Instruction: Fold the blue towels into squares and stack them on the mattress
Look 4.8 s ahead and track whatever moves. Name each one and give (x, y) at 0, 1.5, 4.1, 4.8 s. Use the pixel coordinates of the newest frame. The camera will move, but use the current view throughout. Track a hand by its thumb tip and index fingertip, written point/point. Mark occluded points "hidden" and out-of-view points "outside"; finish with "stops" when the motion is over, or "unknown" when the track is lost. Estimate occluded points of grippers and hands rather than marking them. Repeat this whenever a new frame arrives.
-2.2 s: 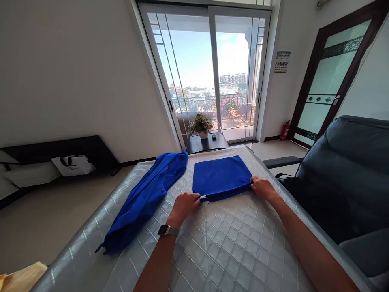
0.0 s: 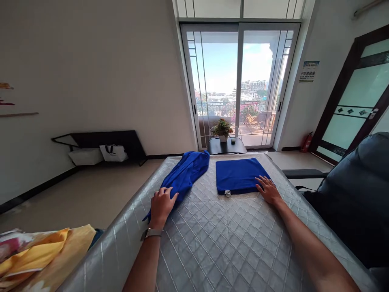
long blue towel: (170, 191) outside outside outside
left hand: (178, 192)/(175, 187) (180, 230)/(189, 220) unknown
right hand: (257, 185)/(256, 178) outside (380, 252)/(362, 233) outside

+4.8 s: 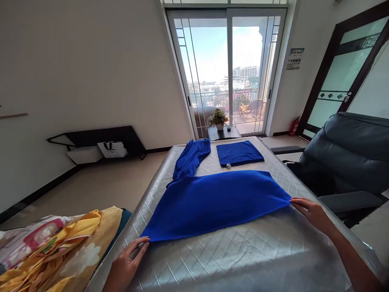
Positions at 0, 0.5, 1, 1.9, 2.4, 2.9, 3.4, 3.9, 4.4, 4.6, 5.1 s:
long blue towel: (216, 203) (220, 212) (224, 212) (224, 215) (224, 213) (222, 215) (223, 213) (224, 213) (222, 214) stops
left hand: (147, 244)/(149, 241) (143, 265)/(146, 262) (166, 192)/(168, 190) (185, 185)/(181, 181) (171, 178)/(168, 175) (166, 193)/(165, 191) (174, 194)/(172, 189) (175, 195)/(172, 188) (174, 194)/(172, 188) (175, 195)/(173, 188) (179, 197)/(175, 189)
right hand: (294, 204)/(290, 203) (302, 224)/(299, 223) (271, 180)/(268, 180) (267, 178)/(265, 175) (269, 176)/(267, 175) (271, 174)/(271, 175) (272, 176)/(268, 174) (269, 177)/(269, 173) (263, 179)/(262, 174) (253, 184)/(253, 177) (264, 182)/(265, 175)

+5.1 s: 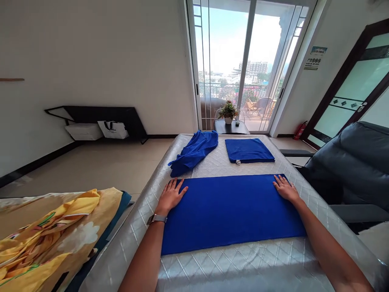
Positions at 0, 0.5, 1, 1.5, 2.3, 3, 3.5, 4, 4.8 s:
right hand: (275, 183)/(275, 176) (213, 191)/(215, 180) (268, 182)/(270, 175) (275, 181)/(278, 175) (228, 187)/(228, 179) (276, 181)/(279, 175) (241, 182)/(241, 175) (255, 185)/(255, 177) (278, 180)/(278, 174)

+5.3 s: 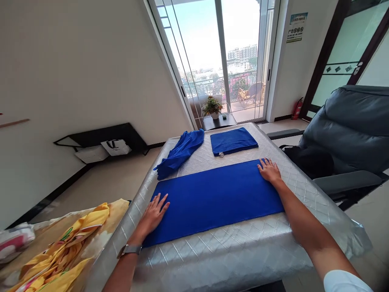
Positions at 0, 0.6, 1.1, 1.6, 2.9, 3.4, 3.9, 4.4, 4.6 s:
left hand: (167, 205)/(166, 195) (165, 219)/(162, 206) (163, 219)/(161, 207) (163, 220)/(160, 207) (165, 204)/(163, 194) (169, 187)/(168, 181) stops
right hand: (258, 166)/(260, 160) (207, 197)/(210, 183) (238, 198)/(243, 184) (275, 191)/(279, 180) (252, 184)/(253, 174) (217, 180)/(219, 171) (258, 167)/(260, 161) stops

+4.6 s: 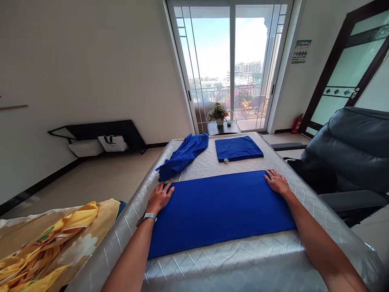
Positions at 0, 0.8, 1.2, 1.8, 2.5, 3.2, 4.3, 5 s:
right hand: (265, 176)/(265, 170) (265, 176)/(268, 169) (265, 176)/(269, 170) (236, 176)/(237, 169) (253, 177)/(255, 170) (263, 175)/(264, 169) (235, 181)/(235, 174) (264, 175)/(267, 169)

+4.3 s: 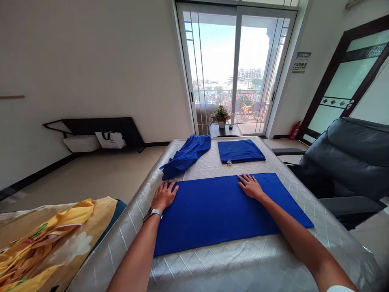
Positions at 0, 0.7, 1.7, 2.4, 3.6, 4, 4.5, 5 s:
right hand: (239, 183)/(239, 176) (267, 178)/(269, 172) (220, 187)/(222, 179) (263, 176)/(266, 171) (213, 189)/(214, 180) (254, 180)/(256, 173) (267, 177)/(270, 172) (267, 178)/(270, 172)

